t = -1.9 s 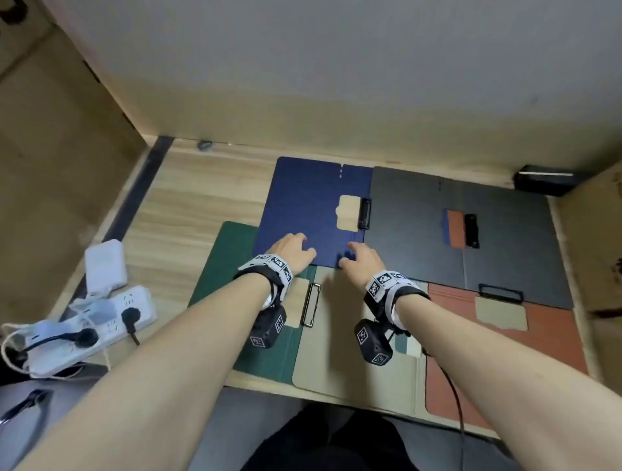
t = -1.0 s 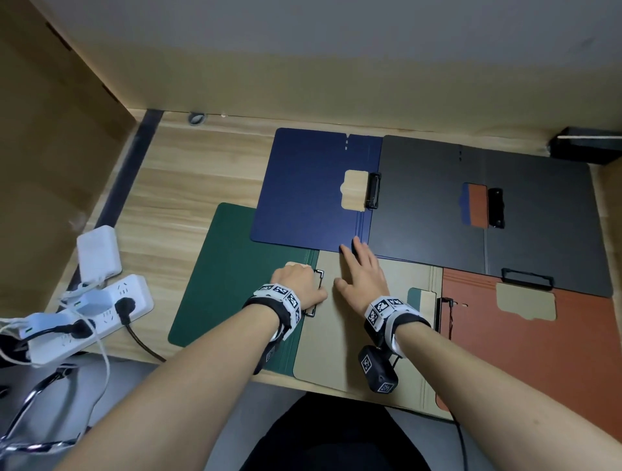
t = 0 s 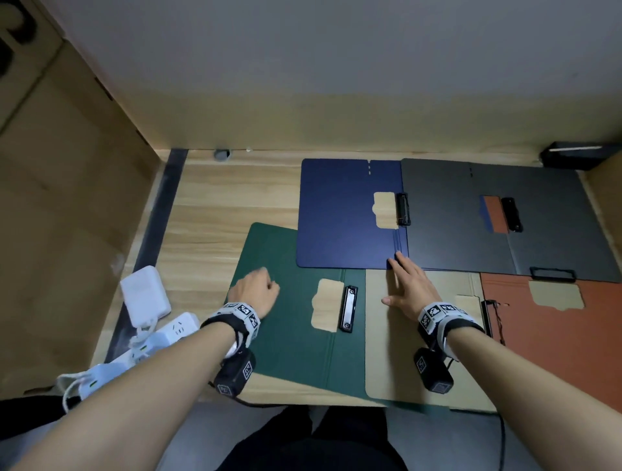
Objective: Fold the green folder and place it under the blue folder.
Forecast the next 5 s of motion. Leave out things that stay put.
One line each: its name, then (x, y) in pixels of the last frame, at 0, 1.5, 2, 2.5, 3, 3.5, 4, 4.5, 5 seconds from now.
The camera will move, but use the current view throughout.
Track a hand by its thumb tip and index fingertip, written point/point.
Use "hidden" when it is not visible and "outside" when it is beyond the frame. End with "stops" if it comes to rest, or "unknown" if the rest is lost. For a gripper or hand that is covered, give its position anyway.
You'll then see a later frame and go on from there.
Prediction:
green folder: (306, 311) (271, 327) (304, 347) (340, 331) (304, 324) (287, 314) (244, 277) (244, 218) (250, 242)
left hand: (273, 282)/(266, 285) (197, 302)/(179, 304) (274, 287)/(261, 303) (307, 294)/(298, 303) (262, 312)/(254, 316) (251, 293)/(244, 293) (196, 268)/(205, 275) (192, 219)/(200, 226) (214, 250)/(219, 257)
right hand: (384, 300)/(393, 256) (351, 288)/(368, 263) (337, 272)/(342, 261) (381, 278)/(372, 277) (340, 300)/(350, 294) (320, 290)/(332, 291) (275, 243)/(284, 237) (305, 205)/(302, 212) (320, 230)/(322, 228)

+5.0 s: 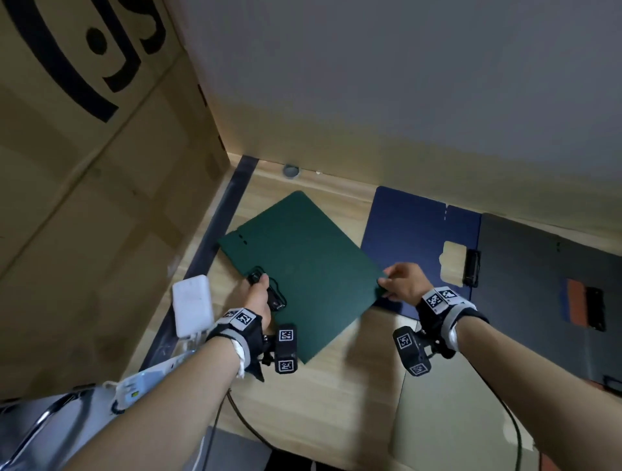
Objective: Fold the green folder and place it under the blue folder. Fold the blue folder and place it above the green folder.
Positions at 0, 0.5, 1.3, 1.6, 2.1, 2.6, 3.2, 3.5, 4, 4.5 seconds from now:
green folder: (303, 272) (367, 298) (425, 391) (429, 398) (434, 402) stops
blue folder: (423, 243) (423, 243) (423, 243) (423, 243) (423, 243) (421, 252) (412, 252) (410, 260) (403, 259) (394, 253)
left hand: (267, 273)/(268, 279) (309, 288)/(303, 288) (383, 342)/(368, 364) (389, 346)/(371, 371) (444, 302)/(432, 305) (481, 270)/(456, 270) (459, 266)/(437, 266) (420, 261)/(411, 259) (359, 271)/(332, 270) (333, 255)/(320, 260)
right hand: (381, 280)/(384, 281) (444, 303)/(444, 298) (502, 367)/(508, 354) (508, 371)/(517, 363) (532, 330)/(540, 320) (523, 302)/(535, 278) (517, 298)/(541, 274) (501, 303)/(512, 275) (455, 311)/(463, 282) (454, 309)/(464, 280)

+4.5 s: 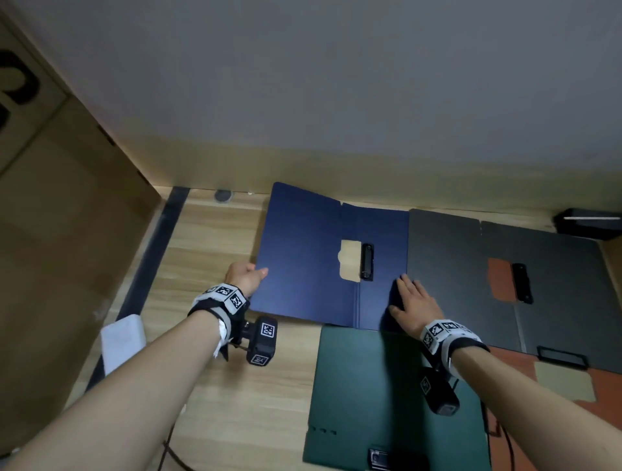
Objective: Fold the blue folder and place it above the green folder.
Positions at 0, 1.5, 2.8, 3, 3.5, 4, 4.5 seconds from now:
blue folder: (332, 260) (347, 262) (405, 298) (414, 374) (396, 412) (398, 419) (403, 406)
left hand: (268, 272)/(258, 279) (308, 305)/(298, 303) (298, 345)/(306, 336) (290, 364)/(300, 357) (324, 386)/(316, 377) (323, 391)/(313, 376) (330, 368)/(317, 366)
right hand: (391, 306)/(398, 276) (381, 286)/(389, 286) (465, 266)/(459, 267) (450, 318)/(454, 326) (408, 351)/(409, 343) (407, 378)/(402, 346) (419, 354)/(418, 341)

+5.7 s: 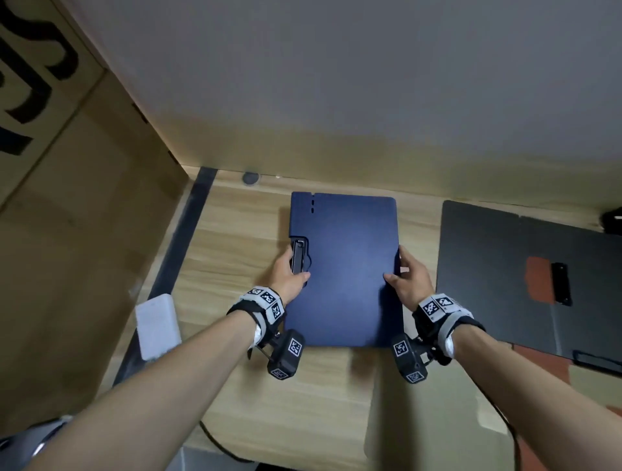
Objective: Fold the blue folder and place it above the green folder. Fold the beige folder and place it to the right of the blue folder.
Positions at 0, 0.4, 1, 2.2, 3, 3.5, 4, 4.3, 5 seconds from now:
blue folder: (345, 269) (287, 242) (274, 242) (282, 243) stops
beige folder: (437, 408) (437, 408) (437, 408) (437, 408) (430, 377) (429, 384) (418, 378) (424, 384) (426, 385)
left hand: (306, 274)/(286, 246) (248, 242)/(253, 223) (240, 239)/(242, 233) (466, 359)/(465, 341) (534, 398)/(505, 390) (528, 404)/(503, 392) (490, 399)/(471, 393) (436, 360)/(423, 358) (385, 349)/(365, 347)
right hand: (389, 277)/(387, 246) (323, 250)/(323, 232) (316, 251)/(318, 248) (552, 379)/(542, 365) (545, 394)/(573, 381) (546, 395)/(574, 377) (545, 395)/(572, 372) (513, 390)/(526, 355) (497, 393)/(514, 346)

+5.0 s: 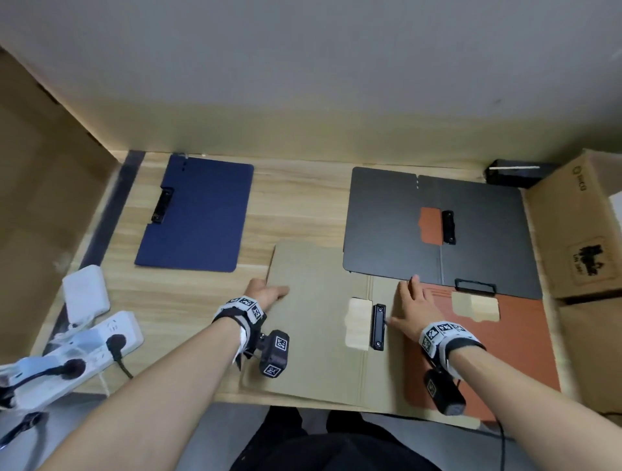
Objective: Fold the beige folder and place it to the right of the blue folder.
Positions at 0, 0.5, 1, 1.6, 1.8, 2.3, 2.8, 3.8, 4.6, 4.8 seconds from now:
beige folder: (340, 325) (299, 315) (249, 275) (273, 277) (281, 271) (302, 274) (299, 281) (209, 214) (198, 215) (197, 214)
left hand: (290, 290)/(278, 294) (229, 278)/(227, 273) (160, 260)/(154, 251) (221, 212)/(226, 225) (264, 230)/(271, 239) (258, 288)/(255, 285) (268, 294)/(259, 299) (153, 210)/(156, 204) stops
right hand: (389, 318)/(405, 280) (383, 320)/(401, 270) (349, 293)/(359, 286) (315, 257)/(320, 258) (327, 236)/(324, 249) (347, 272)/(351, 266) (346, 274)/(346, 268) (249, 224)/(255, 219) (234, 229)/(249, 215) (235, 231)/(250, 215)

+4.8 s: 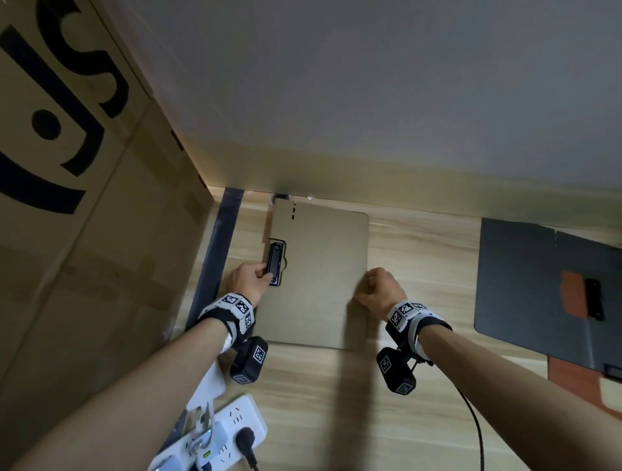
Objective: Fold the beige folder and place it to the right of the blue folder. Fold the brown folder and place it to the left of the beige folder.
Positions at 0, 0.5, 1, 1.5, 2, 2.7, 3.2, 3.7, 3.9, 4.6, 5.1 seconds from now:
brown folder: (583, 384) (583, 384) (583, 384) (573, 432) (544, 427) (531, 426) (487, 418) (480, 416) (474, 406) (445, 403) (500, 432)
left hand: (271, 273)/(266, 264) (367, 289)/(372, 261) (483, 354)/(485, 331) (501, 369)/(510, 332) (501, 382)/(499, 338) (509, 373)/(501, 333) (511, 365)/(499, 333) (451, 379)/(444, 350) (428, 407)/(395, 386) (404, 416)/(392, 416) (564, 431)/(534, 430)
right hand: (358, 297)/(370, 275) (477, 335)/(488, 325) (599, 389)/(591, 370) (618, 388)/outside (603, 407)/(613, 395) (587, 411)/(600, 400) (548, 419)/(565, 418) (531, 414)/(547, 408) (526, 410)/(541, 403) (531, 411)/(535, 417) (556, 396)/(558, 407)

